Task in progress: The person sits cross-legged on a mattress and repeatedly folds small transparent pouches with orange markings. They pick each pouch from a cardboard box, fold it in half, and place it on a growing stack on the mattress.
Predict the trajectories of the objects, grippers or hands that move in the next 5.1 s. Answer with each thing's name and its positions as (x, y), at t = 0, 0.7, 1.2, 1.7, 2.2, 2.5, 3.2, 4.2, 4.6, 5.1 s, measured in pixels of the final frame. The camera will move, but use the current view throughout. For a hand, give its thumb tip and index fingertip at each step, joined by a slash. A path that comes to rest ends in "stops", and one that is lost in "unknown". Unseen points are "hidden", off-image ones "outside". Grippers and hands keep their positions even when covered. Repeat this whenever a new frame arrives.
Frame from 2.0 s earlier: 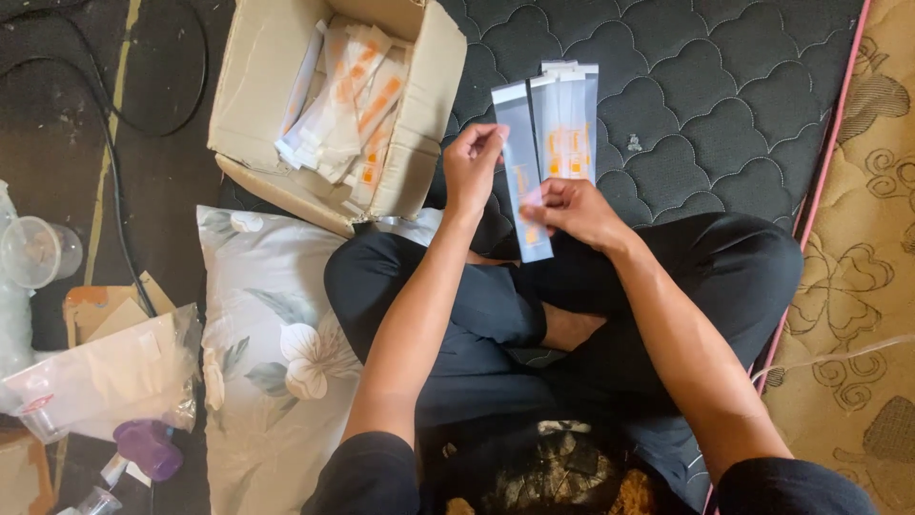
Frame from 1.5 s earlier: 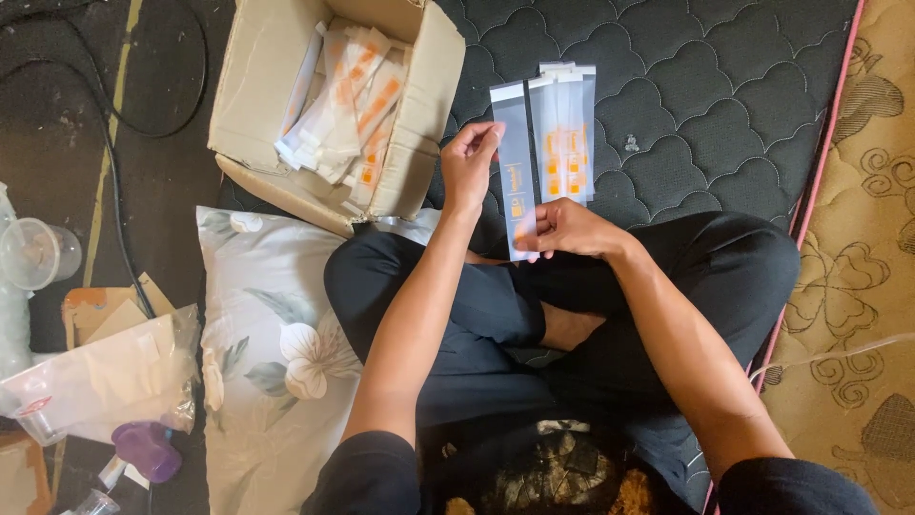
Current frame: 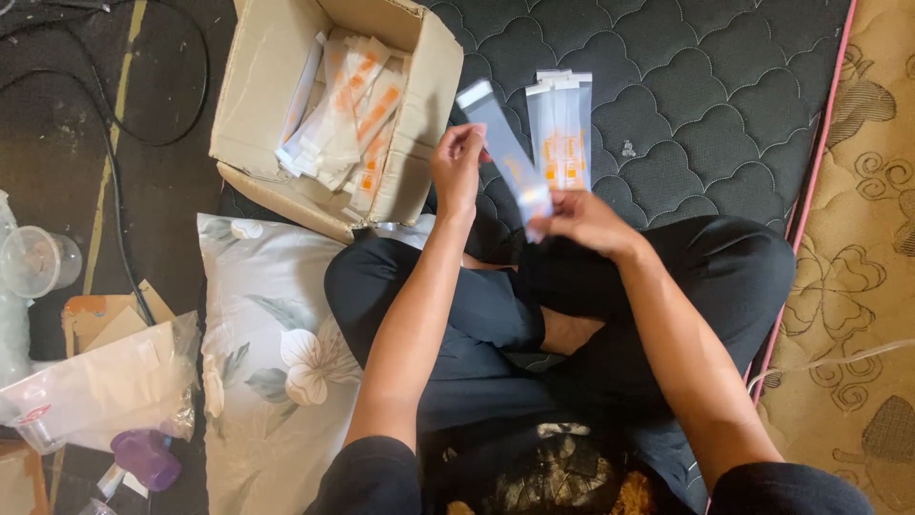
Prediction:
transparent pouch with orange markings: (508, 157) (600, 167) (540, 140) (539, 139) (539, 140) (540, 139) (543, 135) (564, 158) (536, 186) (519, 203)
left hand: (482, 131)/(482, 127) (552, 174)/(546, 166) (497, 153)/(490, 150) (492, 151)/(487, 147) (491, 149)/(486, 144) (490, 146)/(489, 142) (476, 144)/(480, 135) (535, 174)/(540, 148) (520, 151)/(522, 150) (502, 140)/(503, 134)
right hand: (531, 227)/(527, 217) (567, 167)/(569, 170) (616, 139)/(619, 138) (618, 141)/(619, 139) (615, 143)/(616, 140) (614, 144)/(615, 142) (616, 143)/(618, 140) (579, 154)/(581, 132) (538, 191)/(554, 145) (522, 246)/(512, 223)

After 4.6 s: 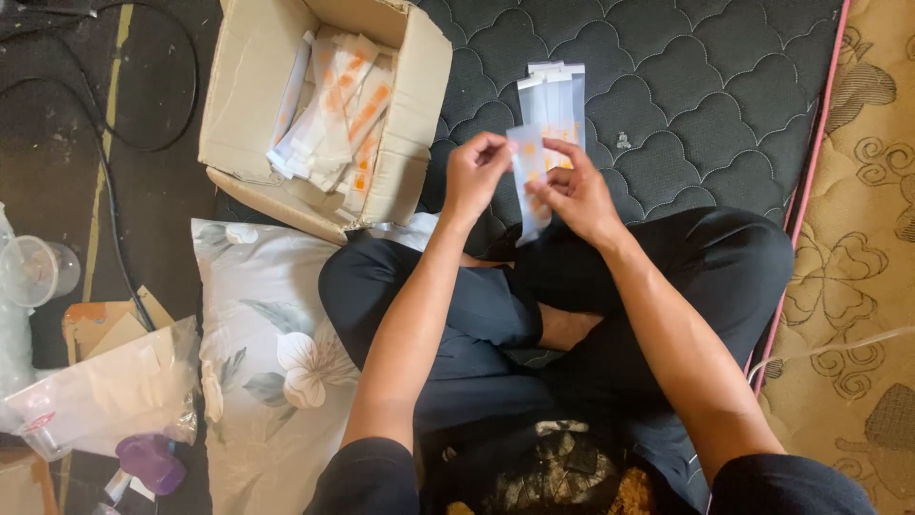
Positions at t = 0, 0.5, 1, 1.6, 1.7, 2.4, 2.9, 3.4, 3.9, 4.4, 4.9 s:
transparent pouch with orange markings: (530, 183) (514, 201) (510, 196) (511, 197) (511, 197) (513, 188) (552, 183) (537, 159) (501, 163) stops
left hand: (513, 149)/(516, 147) (495, 137)/(496, 131) (490, 132)/(492, 126) (490, 132)/(492, 128) (488, 133)/(491, 127) (477, 138)/(478, 134) (533, 203)/(536, 199) (524, 155)/(524, 154) (483, 133)/(484, 135) stops
right hand: (533, 188)/(547, 141) (517, 244)/(507, 221) (519, 255)/(507, 239) (522, 255)/(508, 241) (523, 255)/(508, 242) (527, 232)/(526, 219) (549, 176)/(551, 168) (552, 162)/(534, 158) (519, 210)/(511, 210) (523, 232)/(516, 237) (524, 234)/(517, 238)

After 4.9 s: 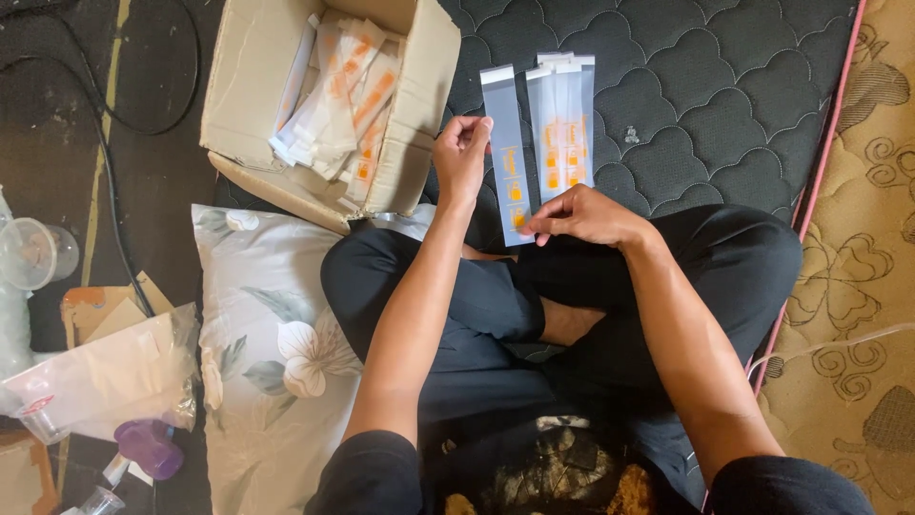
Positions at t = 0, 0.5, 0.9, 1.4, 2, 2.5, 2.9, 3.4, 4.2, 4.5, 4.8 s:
transparent pouch with orange markings: (508, 154) (508, 156) (515, 145) (551, 139) stops
transparent pouch with orange markings: hidden hidden hidden hidden hidden hidden (343, 96) (328, 99) (606, 147) (552, 127) (549, 121)
left hand: (488, 122)/(490, 124) (488, 123)/(489, 125) (487, 124)/(486, 124) (543, 97)/(544, 101) (546, 98)/(540, 99) (343, 35)/(340, 44) (354, 129)/(344, 113) (320, 101)/(328, 112) (530, 154)/(529, 154) (487, 122)/(485, 121) (483, 113)/(484, 113)
right hand: (530, 228)/(522, 232) (530, 230)/(525, 233) (545, 206)/(548, 211) (570, 184)/(572, 191) (564, 188)/(572, 189) (425, 143)/(415, 140) (374, 121)/(371, 116) (328, 84)/(322, 83) (606, 138)/(599, 131) (617, 127)/(614, 131) (621, 119)/(613, 119)

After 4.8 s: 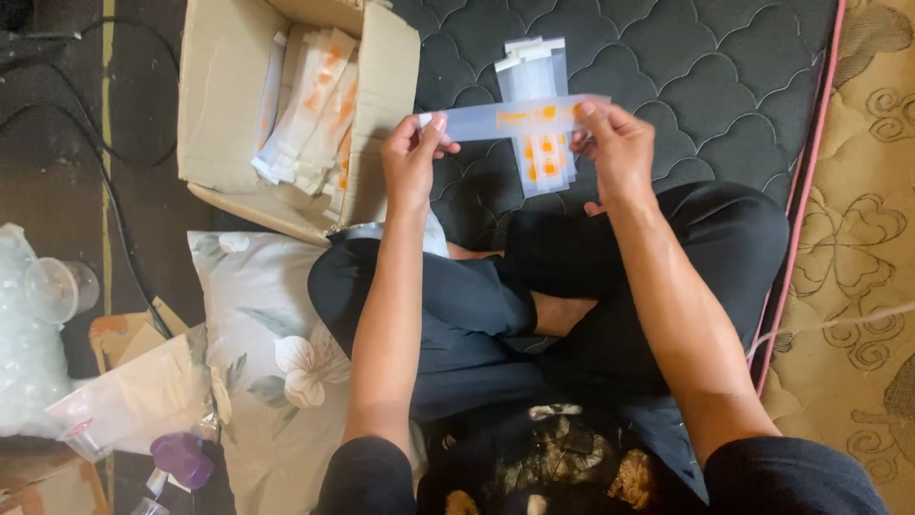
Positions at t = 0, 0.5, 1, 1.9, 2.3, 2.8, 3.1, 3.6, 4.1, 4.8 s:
transparent pouch with orange markings: (512, 119) (508, 120) (509, 120) (553, 160) (516, 175) (492, 196) (491, 199) (491, 201) (493, 200) (553, 126)
left hand: (441, 119)/(443, 118) (434, 120)/(438, 118) (433, 121)/(436, 119) (499, 191)/(492, 189) (501, 158)/(505, 154) (468, 133)/(470, 128) (469, 135)/(470, 129) (471, 136)/(472, 129) (470, 137)/(471, 131) (478, 147)/(476, 142)
right hand: (587, 107)/(580, 108) (587, 112)/(578, 108) (590, 112)/(579, 109) (582, 113)/(586, 111) (517, 174)/(526, 144) (496, 246)/(483, 211) (494, 252)/(483, 227) (490, 255)/(483, 234) (493, 256)/(486, 235) (573, 142)/(544, 138)

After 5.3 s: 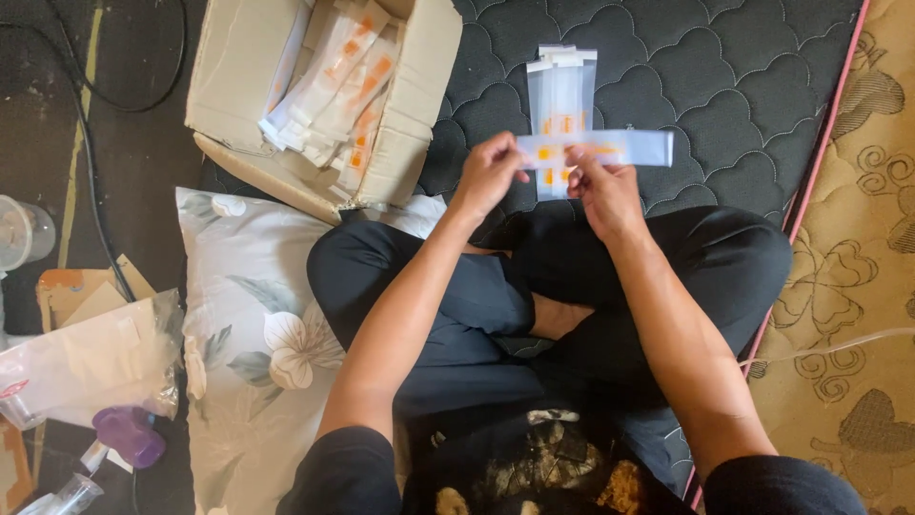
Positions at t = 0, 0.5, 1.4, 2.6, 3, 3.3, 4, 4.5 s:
transparent pouch with orange markings: (589, 149) (568, 132) (595, 153) (512, 166) (513, 166) (513, 167) (510, 164) (559, 176)
left hand: (527, 157)/(528, 167) (481, 140)/(484, 151) (520, 201)/(511, 200) (496, 121)/(497, 123) (498, 120)/(500, 122) (500, 119)/(500, 120) (491, 118)/(494, 119) (525, 180)/(528, 186)
right hand: (574, 151)/(571, 152) (624, 132)/(621, 134) (644, 123)/(647, 110) (509, 232)/(509, 220) (509, 245)/(502, 228) (509, 245)/(504, 232) (511, 245)/(510, 235) (542, 188)/(545, 176)

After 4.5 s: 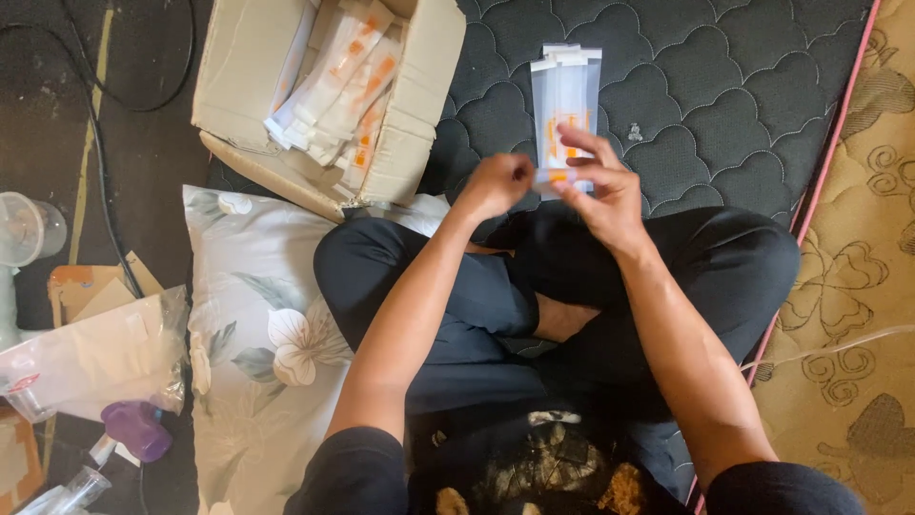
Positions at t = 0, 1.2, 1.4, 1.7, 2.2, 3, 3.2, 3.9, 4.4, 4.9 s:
transparent pouch with orange markings: (565, 175) (506, 170) (507, 173) (508, 173) (509, 173) (610, 152) (646, 166) (566, 126) stops
left hand: (531, 179)/(534, 184) (494, 114)/(495, 112) (494, 114)/(496, 113) (496, 116)/(497, 114) (497, 115)/(498, 114) (540, 155)/(535, 145) (563, 182)/(564, 178) (472, 126)/(487, 119) stops
right hand: (547, 186)/(550, 174) (517, 227)/(505, 232) (516, 236)/(503, 242) (515, 239)/(503, 247) (518, 239)/(506, 247) (574, 160)/(576, 158) (555, 160)/(558, 180) (641, 123)/(638, 126) (629, 124)/(631, 126) (631, 124)/(633, 126)

